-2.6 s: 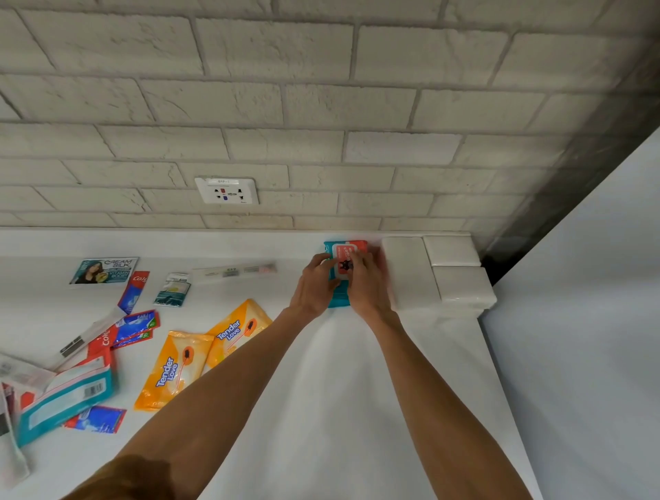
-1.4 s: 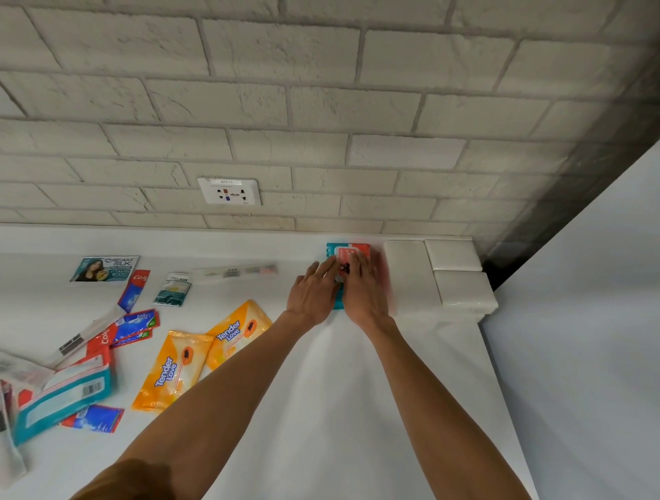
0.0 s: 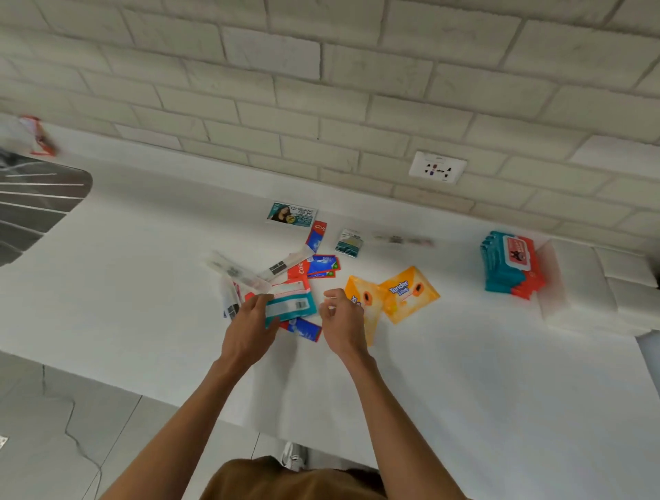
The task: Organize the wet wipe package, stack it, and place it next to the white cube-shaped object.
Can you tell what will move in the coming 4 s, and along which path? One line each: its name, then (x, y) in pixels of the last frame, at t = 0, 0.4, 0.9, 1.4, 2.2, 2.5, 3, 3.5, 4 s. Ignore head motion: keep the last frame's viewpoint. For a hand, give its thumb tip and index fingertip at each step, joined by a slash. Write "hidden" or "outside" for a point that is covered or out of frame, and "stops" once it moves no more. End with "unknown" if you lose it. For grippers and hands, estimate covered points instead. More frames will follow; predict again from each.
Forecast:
teal and red wet wipe pack: (283, 303) (274, 301) (272, 295) (282, 293) (402, 307) (476, 312) (540, 295) (541, 257) (537, 245)
left hand: (281, 322)/(274, 300) (272, 330)/(271, 299) (274, 317)/(268, 288) (279, 289)/(278, 291) (391, 299)/(388, 302) (462, 306)/(456, 309) (517, 288)/(504, 288) (516, 260)/(511, 261) (515, 248)/(508, 247)
right hand: (324, 303)/(328, 291) (298, 298)/(308, 296) (281, 288)/(290, 290) (298, 285)/(312, 285) (421, 301)/(412, 308) (492, 304)/(482, 313) (541, 296)/(561, 282) (543, 264)/(551, 254) (543, 248)/(545, 244)

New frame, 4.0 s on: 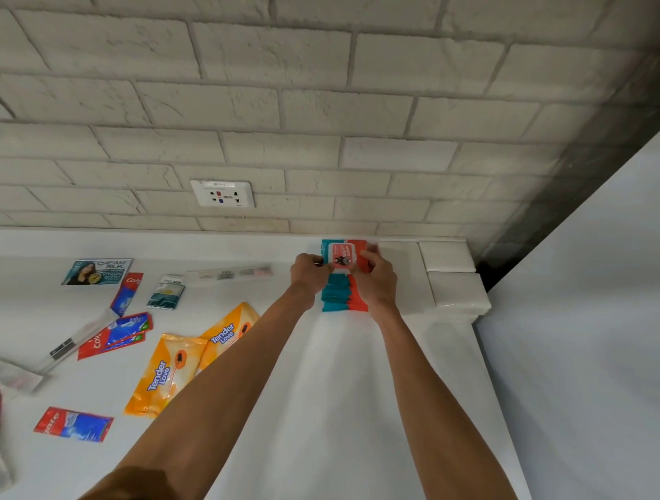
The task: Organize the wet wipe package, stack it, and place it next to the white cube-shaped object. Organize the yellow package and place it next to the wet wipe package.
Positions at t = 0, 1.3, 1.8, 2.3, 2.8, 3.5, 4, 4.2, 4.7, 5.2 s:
yellow Tender Love pack: (229, 334) (229, 334) (229, 334) (229, 334) (229, 334) (238, 333) (231, 337) (249, 345) (281, 338) (286, 306)
left hand: (332, 262)/(329, 262) (338, 281)/(330, 252) (337, 286)/(329, 254) (338, 281)/(328, 255) (333, 282)/(324, 257) (227, 345)/(225, 327) (204, 375)/(208, 352) (214, 386)/(225, 368) (244, 384)/(257, 364) (266, 352)/(270, 327)
right hand: (351, 259)/(357, 253) (343, 275)/(352, 242) (339, 287)/(348, 249) (339, 285)/(352, 246) (338, 287)/(354, 247) (254, 340)/(256, 319) (220, 366)/(230, 351) (238, 364)/(251, 350) (269, 384)/(275, 359) (279, 368)/(291, 342)

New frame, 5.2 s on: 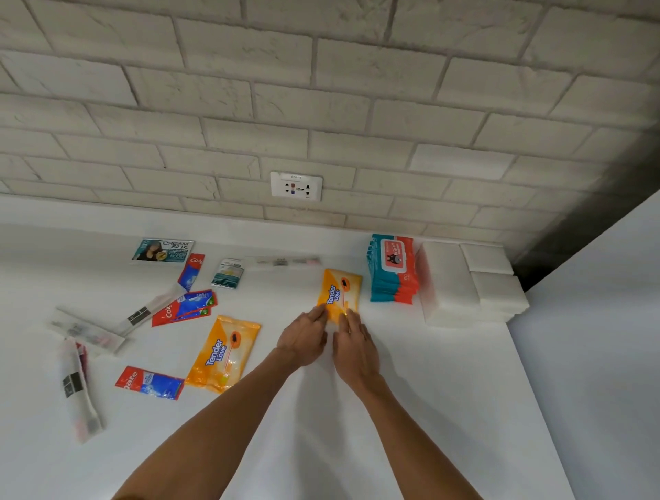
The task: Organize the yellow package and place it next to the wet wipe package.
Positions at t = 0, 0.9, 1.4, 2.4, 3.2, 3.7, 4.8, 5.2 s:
yellow Tender Love pack: (339, 294) (335, 273) (336, 272) (342, 275) (339, 278) (339, 278) hidden hidden
yellow Tender Love pack: (224, 354) (224, 354) (224, 354) (224, 354) (229, 353) (241, 356) (335, 286) (337, 272)
left hand: (323, 333)/(326, 311) (321, 309)/(320, 286) (322, 309)/(321, 286) (328, 307)/(327, 285) (220, 340)/(209, 327) (231, 355)/(220, 351) (317, 304)/(317, 304) (319, 288)/(319, 286)
right hand: (332, 349)/(343, 326) (330, 307)/(343, 285) (330, 306)/(343, 285) (337, 305)/(349, 286) (240, 339)/(253, 319) (246, 364)/(258, 333) (341, 298)/(346, 310) (350, 291)/(354, 283)

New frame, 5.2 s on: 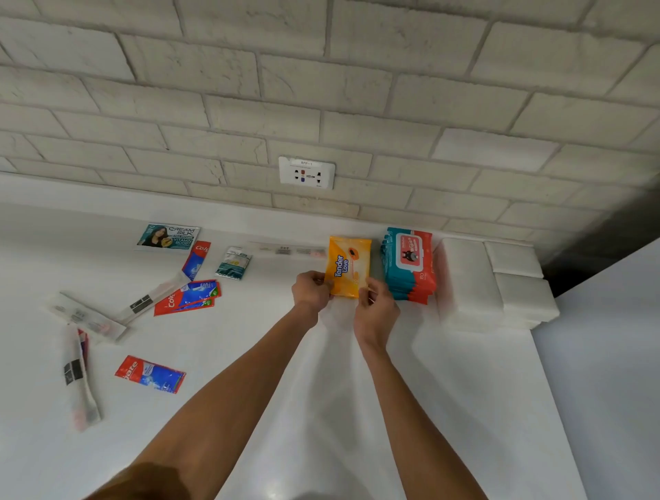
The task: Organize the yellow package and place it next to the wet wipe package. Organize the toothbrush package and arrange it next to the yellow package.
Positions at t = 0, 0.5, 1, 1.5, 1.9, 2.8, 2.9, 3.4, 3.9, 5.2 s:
toothbrush in translucent sleeve: (286, 250) (286, 250) (286, 250) (286, 250) (286, 250) (286, 250) (286, 250) (286, 250) (286, 250) (283, 271)
small teal sachet: (234, 263) (234, 263) (234, 263) (234, 263) (234, 263) (234, 263) (234, 263) (234, 263) (234, 263) (222, 276)
left hand: (328, 283)/(328, 281) (328, 286)/(330, 278) (340, 295)/(338, 282) (340, 310)/(339, 290) (341, 308)/(340, 289) (327, 307)/(322, 281) (316, 309)/(310, 286) (243, 335)/(240, 310) (235, 282)/(240, 266) (249, 282)/(262, 271)
right hand: (361, 289)/(366, 280) (371, 293)/(371, 281) (349, 314)/(359, 292) (350, 318)/(360, 298) (349, 310)/(362, 294) (338, 316)/(352, 295) (330, 321)/(344, 300) (281, 343)/(301, 319) (263, 299)/(278, 280) (276, 297)/(280, 278)

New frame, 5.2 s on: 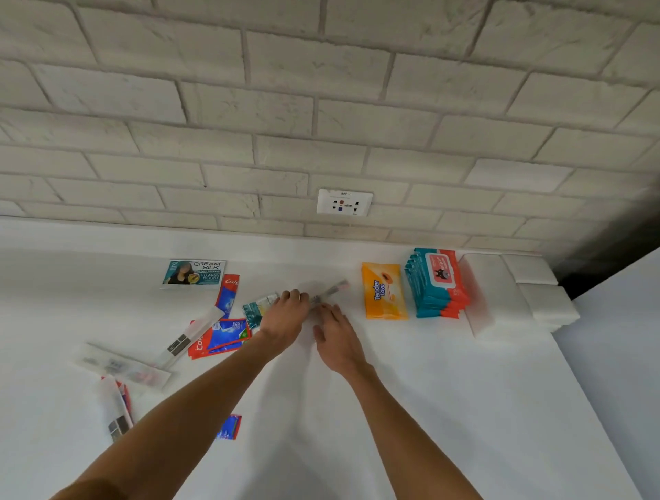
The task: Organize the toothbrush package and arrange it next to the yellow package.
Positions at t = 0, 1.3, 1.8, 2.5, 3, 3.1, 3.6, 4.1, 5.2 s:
toothbrush in translucent sleeve: (318, 299) (335, 307) (336, 311) (342, 301) (343, 299) (343, 299) (345, 299) stops
left hand: (291, 313)/(301, 301) (319, 335)/(319, 320) (333, 346)/(332, 314) (338, 310)/(337, 281) (344, 306)/(343, 276) (344, 306)/(343, 276) (346, 308)/(344, 276) (348, 307)/(347, 276) (197, 388)/(198, 369)
right hand: (319, 326)/(319, 307) (336, 313)/(338, 312) (336, 339)/(341, 322) (338, 328)/(344, 313) (340, 331)/(348, 310) (341, 329)/(348, 309) (343, 327)/(350, 308) (343, 326)/(349, 307) (238, 385)/(240, 373)

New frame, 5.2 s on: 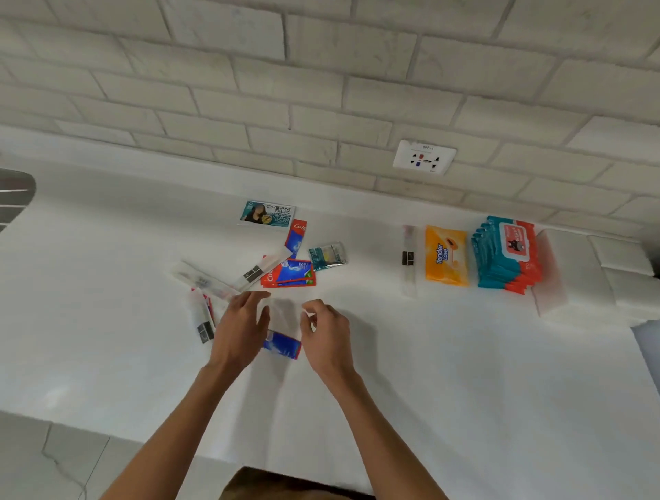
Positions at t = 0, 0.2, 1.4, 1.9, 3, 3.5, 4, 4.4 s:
toothbrush in translucent sleeve: (205, 330) (197, 342) (200, 368) (284, 371) (411, 270) (407, 256) stops
left hand: (269, 310)/(269, 296) (214, 334)/(216, 318) (243, 355)/(247, 349) (324, 346)/(316, 348) (411, 278)/(403, 279) (384, 257)/(386, 258) (388, 277)/(391, 245) (392, 278)/(394, 244)
right hand: (303, 314)/(305, 305) (251, 333)/(254, 324) (245, 334)/(256, 318) (324, 334)/(326, 331) (400, 296)/(403, 296) (397, 280)/(398, 280) (392, 273)/(396, 274) (396, 274)/(401, 272)

